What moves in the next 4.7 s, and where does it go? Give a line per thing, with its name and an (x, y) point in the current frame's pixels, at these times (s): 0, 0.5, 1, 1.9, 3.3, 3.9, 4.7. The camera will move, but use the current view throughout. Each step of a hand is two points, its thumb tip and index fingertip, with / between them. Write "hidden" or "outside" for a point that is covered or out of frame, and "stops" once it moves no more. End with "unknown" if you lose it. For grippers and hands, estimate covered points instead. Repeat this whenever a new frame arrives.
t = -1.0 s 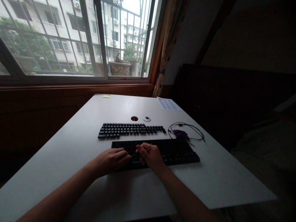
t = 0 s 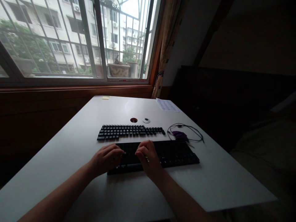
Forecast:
black keycap: (124, 153) (127, 158) (127, 158) (127, 157) (127, 156) (129, 141) (123, 138)
left hand: (120, 155)/(123, 154) (123, 162)/(126, 160) (123, 163)/(127, 160) (124, 160)/(126, 156) (123, 160)/(126, 155) (110, 142)/(112, 143) (108, 138)/(109, 139)
right hand: (138, 153)/(136, 156) (130, 162)/(130, 158) (129, 163)/(129, 158) (129, 161)/(130, 156) (130, 160)/(130, 155) (131, 144)/(131, 142) (124, 140)/(125, 138)

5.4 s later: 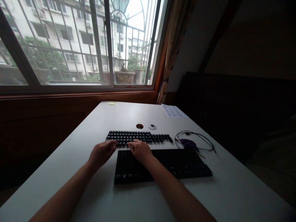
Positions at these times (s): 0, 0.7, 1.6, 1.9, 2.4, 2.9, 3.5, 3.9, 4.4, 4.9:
wire keycap puller: hidden hidden hidden hidden hidden (153, 142) (160, 161) (153, 159) stops
left hand: (115, 145)/(116, 145) (124, 148)/(124, 143) (123, 149)/(125, 143) (123, 149)/(125, 143) (123, 148)/(125, 142) (123, 158)/(125, 159) (124, 162)/(126, 164) stops
right hand: (130, 147)/(127, 145) (131, 146)/(128, 144) (131, 147)/(128, 144) (131, 147)/(128, 144) (131, 146)/(128, 142) (152, 131)/(150, 143) (157, 155)/(162, 163) (146, 156)/(153, 164) (148, 154)/(155, 163) (148, 154)/(155, 164)

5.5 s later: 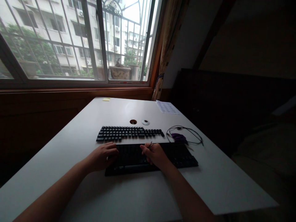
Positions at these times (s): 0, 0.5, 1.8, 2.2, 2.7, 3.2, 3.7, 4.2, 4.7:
wire keycap puller: (147, 152) (147, 151) (147, 151) (148, 150) (147, 151) (148, 149) (142, 151) (136, 153) (137, 153)
black keycap: (143, 162) (143, 162) (143, 162) (143, 162) (143, 162) (142, 161) (134, 162) (128, 161) (126, 162)
left hand: (115, 155)/(117, 157) (116, 155)/(118, 158) (116, 155)/(117, 157) (116, 155)/(117, 158) (116, 155)/(117, 158) (116, 156)/(119, 157) (121, 159)/(126, 156) (124, 162)/(129, 161) (124, 163)/(127, 163)
right hand: (142, 146)/(144, 155) (142, 144)/(144, 154) (145, 143)/(149, 151) (146, 142)/(147, 149) (146, 141)/(148, 148) (150, 137)/(150, 145) (148, 139)/(147, 145) (143, 144)/(141, 148) (143, 143)/(141, 148)

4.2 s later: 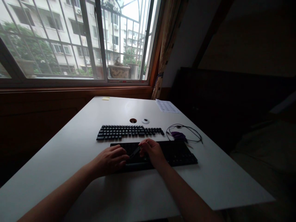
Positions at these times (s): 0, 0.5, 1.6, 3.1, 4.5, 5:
black keycap: (128, 160) (126, 161) (129, 161) (126, 152) (122, 145) (125, 139)
left hand: (124, 161)/(129, 159) (124, 162)/(127, 161) (126, 166)/(127, 161) (123, 154)/(125, 152) (119, 150)/(117, 141) (110, 138)/(110, 138)
right hand: (142, 142)/(141, 146) (143, 142)/(141, 146) (144, 141)/(141, 145) (146, 139)/(142, 142) (126, 148)/(124, 144) (127, 140)/(126, 139)

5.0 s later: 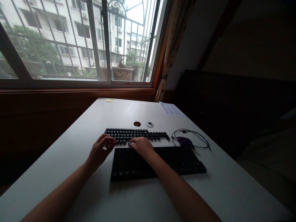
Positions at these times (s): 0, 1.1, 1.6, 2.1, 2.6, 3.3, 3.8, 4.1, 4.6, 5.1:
right hand: (131, 144)/(130, 143) (133, 146)/(129, 143) (131, 146)/(128, 143) (131, 146)/(128, 143) (133, 143)/(131, 138) (134, 143)/(131, 139) (134, 142)/(128, 138) stops

